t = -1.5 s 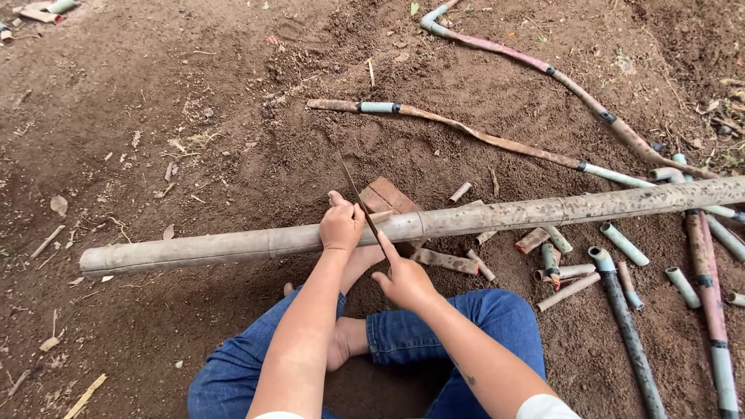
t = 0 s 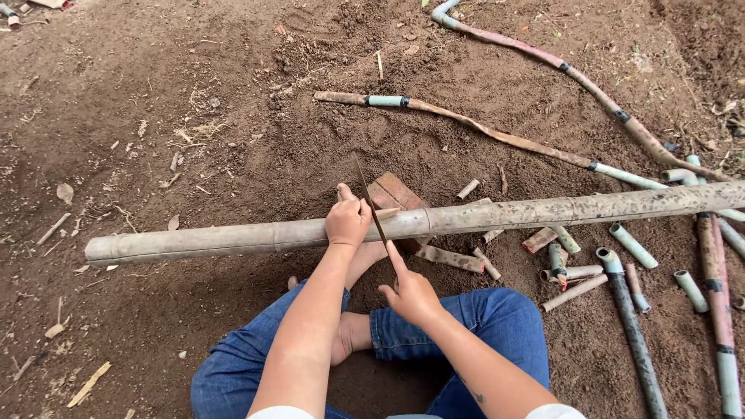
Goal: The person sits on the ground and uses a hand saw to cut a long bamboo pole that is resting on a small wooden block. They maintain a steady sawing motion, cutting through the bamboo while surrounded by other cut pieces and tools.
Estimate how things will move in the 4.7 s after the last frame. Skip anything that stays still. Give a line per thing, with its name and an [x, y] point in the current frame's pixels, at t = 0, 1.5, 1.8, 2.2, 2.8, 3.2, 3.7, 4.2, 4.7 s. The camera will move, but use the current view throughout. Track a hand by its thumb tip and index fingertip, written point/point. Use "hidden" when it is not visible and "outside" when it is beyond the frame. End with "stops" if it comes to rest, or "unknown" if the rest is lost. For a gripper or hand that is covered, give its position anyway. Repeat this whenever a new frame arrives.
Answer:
thin rusty hand saw: [377, 226] [370, 207] [379, 228] [379, 226] [381, 230] [373, 213] [374, 213] [372, 208] [372, 207]
left hand: [364, 202]/[355, 200] [366, 204]/[343, 185] [368, 205]/[345, 186] [365, 205]/[355, 201] [368, 204]/[353, 190] [366, 205]/[351, 189] [366, 205]/[351, 188] [369, 205]/[358, 209] [367, 207]/[352, 194]
right hand: [386, 287]/[392, 244] [376, 266]/[384, 222] [385, 287]/[394, 244] [384, 285]/[394, 243] [386, 292]/[396, 249] [380, 274]/[389, 231] stops

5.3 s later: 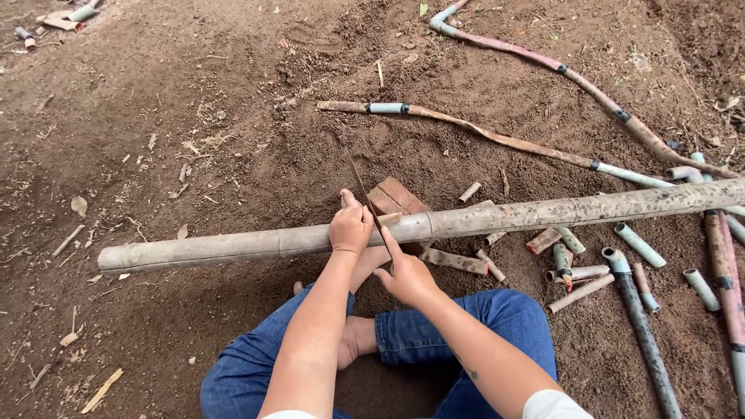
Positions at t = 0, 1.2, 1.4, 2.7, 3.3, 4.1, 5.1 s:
thin rusty hand saw: [371, 211] [380, 233] [382, 234] [373, 215] [375, 216] [383, 235] [384, 237]
left hand: [367, 209]/[347, 191] [367, 208]/[352, 195] stops
right hand: [379, 270]/[387, 228] [382, 296]/[393, 251] [385, 294]/[396, 249] [380, 275]/[390, 230] [380, 276]/[390, 233] [389, 297]/[400, 251] [388, 297]/[398, 255]

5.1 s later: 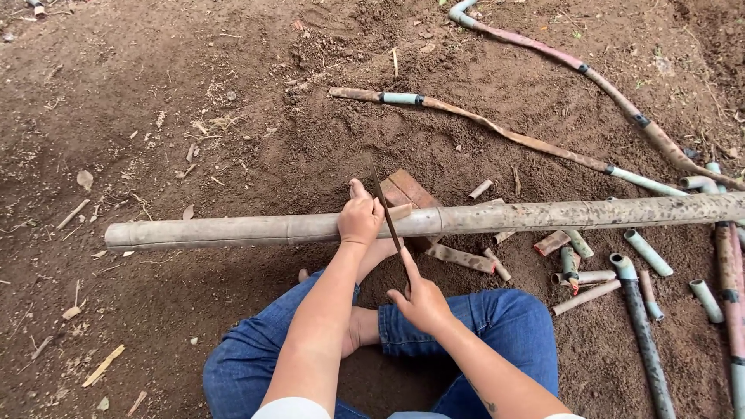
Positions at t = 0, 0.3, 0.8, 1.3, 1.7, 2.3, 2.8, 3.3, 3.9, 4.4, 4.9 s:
thin rusty hand saw: [392, 230] [382, 208] [386, 209] [390, 221] [389, 228] [394, 235] [393, 235] [393, 230] [396, 236] [392, 230] [390, 223]
left hand: [377, 200]/[365, 190] [376, 201]/[359, 183] [376, 202]/[366, 197] [378, 202]/[361, 185] [375, 200]/[363, 193] [377, 196]/[367, 204] [377, 203]/[354, 182] [378, 203]/[368, 195] [371, 199]/[353, 184] [376, 199]/[360, 186] [377, 198]/[369, 209]
right hand: [394, 291]/[406, 250] [384, 264]/[396, 222] [388, 263]/[399, 222] [390, 279]/[403, 236] [393, 287]/[404, 247] [396, 290]/[406, 251] [396, 291]/[406, 250] [395, 289]/[408, 247] [398, 297]/[411, 249] [397, 287]/[406, 246] [394, 282]/[405, 240]

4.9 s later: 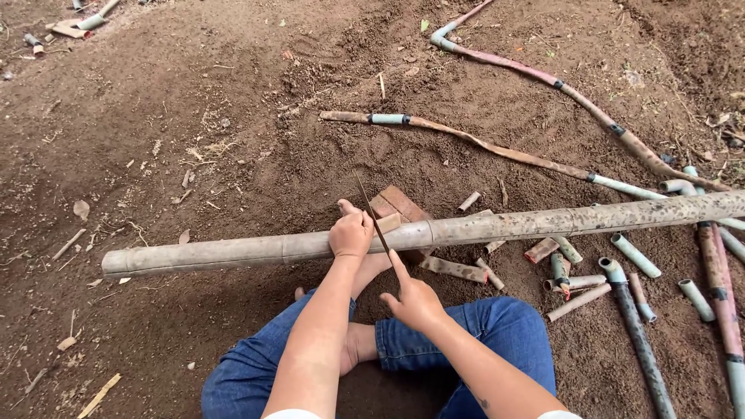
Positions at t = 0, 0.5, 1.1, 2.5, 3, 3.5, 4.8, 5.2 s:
thin rusty hand saw: [381, 236] [379, 234] [380, 240] [372, 222] stops
left hand: [367, 212]/[360, 223] [368, 212]/[352, 204] [368, 212]/[354, 204] [364, 218]/[348, 199] [366, 215]/[354, 204] [365, 215]/[351, 201] [365, 214]/[352, 203] [364, 216]/[344, 195]
right hand: [387, 294]/[396, 252] [385, 292]/[393, 250] [387, 297]/[394, 256] [380, 276]/[386, 235] [379, 271]/[385, 232] [379, 276]/[387, 235] [373, 273]/[382, 231] [376, 270]/[385, 230]

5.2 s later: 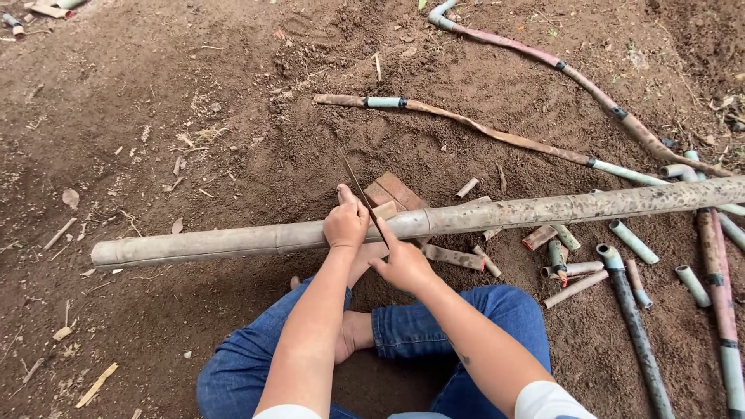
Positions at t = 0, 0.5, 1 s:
right hand: [374, 259]/[383, 219] [381, 272]/[390, 230] [381, 276]/[392, 235]

